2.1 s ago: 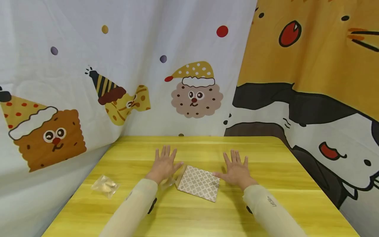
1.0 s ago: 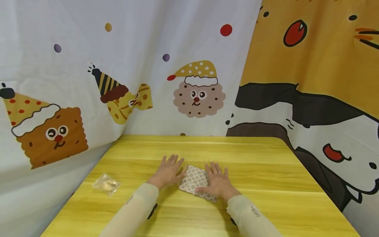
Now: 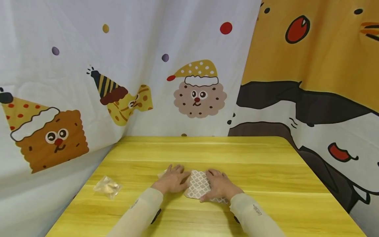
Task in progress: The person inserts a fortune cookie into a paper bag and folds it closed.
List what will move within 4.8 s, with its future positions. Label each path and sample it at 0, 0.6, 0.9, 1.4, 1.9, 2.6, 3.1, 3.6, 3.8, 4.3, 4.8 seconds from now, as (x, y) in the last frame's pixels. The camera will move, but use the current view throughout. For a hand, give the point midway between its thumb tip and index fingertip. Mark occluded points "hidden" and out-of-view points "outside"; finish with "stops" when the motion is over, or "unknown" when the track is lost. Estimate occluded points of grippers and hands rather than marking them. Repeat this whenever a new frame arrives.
left hand: (190, 179) (189, 182) (188, 182) (188, 182) (188, 182) (188, 173) (194, 171) stops

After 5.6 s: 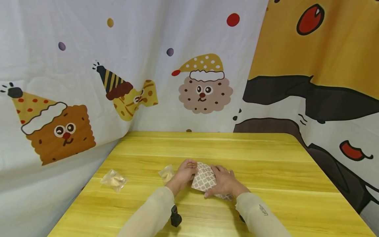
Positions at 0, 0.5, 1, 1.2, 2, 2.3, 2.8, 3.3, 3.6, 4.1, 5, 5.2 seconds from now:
fortune cookie in clear wrapper: (168, 175) (168, 175) (168, 175) (168, 175) (172, 178) (172, 178) (173, 179) (173, 178) (177, 174) (188, 177) (192, 179) (193, 179)
left hand: (199, 167) (193, 167) (184, 158) (178, 157) (162, 175) (163, 174) (168, 179) (169, 176) (172, 172) (185, 174) (187, 177) (190, 178)

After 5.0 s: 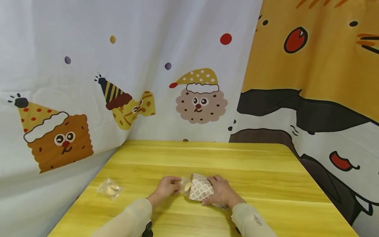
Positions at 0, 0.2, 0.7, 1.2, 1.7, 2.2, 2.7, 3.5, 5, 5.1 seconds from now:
fortune cookie in clear wrapper: (111, 189) (111, 189) (111, 189) (111, 189) (111, 189) (111, 189) (111, 189) (111, 189) (120, 197) (120, 196)
left hand: (182, 185) (186, 186) (188, 187) (192, 187) (186, 183) (168, 172) (141, 165) (107, 172) (117, 199) (116, 199)

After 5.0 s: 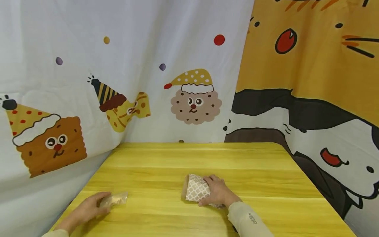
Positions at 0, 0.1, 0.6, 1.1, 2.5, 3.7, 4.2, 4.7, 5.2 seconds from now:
patterned paper bag: (202, 190) (201, 190) (202, 189) (202, 189) (201, 190) (201, 190) (201, 193) (193, 172) (202, 183)
fortune cookie in clear wrapper: (115, 199) (115, 199) (117, 198) (146, 185) (181, 182) hidden hidden hidden hidden
left hand: (112, 202) (111, 202) (113, 200) (143, 185) (182, 180) (185, 184) (187, 188) (190, 157) (192, 163)
right hand: (202, 191) (202, 191) (201, 191) (201, 191) (201, 191) (201, 191) (201, 192) (200, 168) (207, 167)

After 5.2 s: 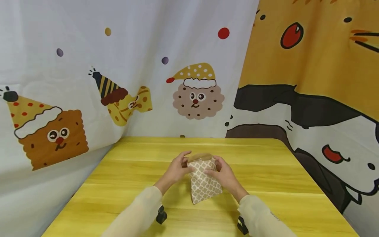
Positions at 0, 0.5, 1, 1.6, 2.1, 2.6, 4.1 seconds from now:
patterned paper bag: (204, 178) (200, 169) (201, 169) (200, 173) (201, 171) (201, 172) (200, 169)
left hand: (195, 159) (194, 160) (197, 162) (196, 164) (198, 174) (199, 173) (195, 159)
right hand: (209, 163) (205, 169) (203, 169) (209, 167) (202, 170) (203, 171) (209, 158)

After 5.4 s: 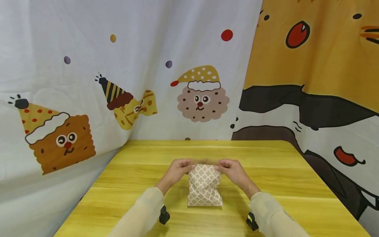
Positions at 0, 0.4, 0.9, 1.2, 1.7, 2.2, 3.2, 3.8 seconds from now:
patterned paper bag: (204, 184) (206, 174) (203, 169) (202, 169) (206, 173) (206, 177) stops
left hand: (197, 165) (199, 161) (201, 170) (200, 170) (201, 165) (198, 164) (202, 161) (204, 166)
right hand: (216, 166) (212, 168) (212, 180) (211, 176) (211, 169) (214, 167) (210, 163) (209, 163)

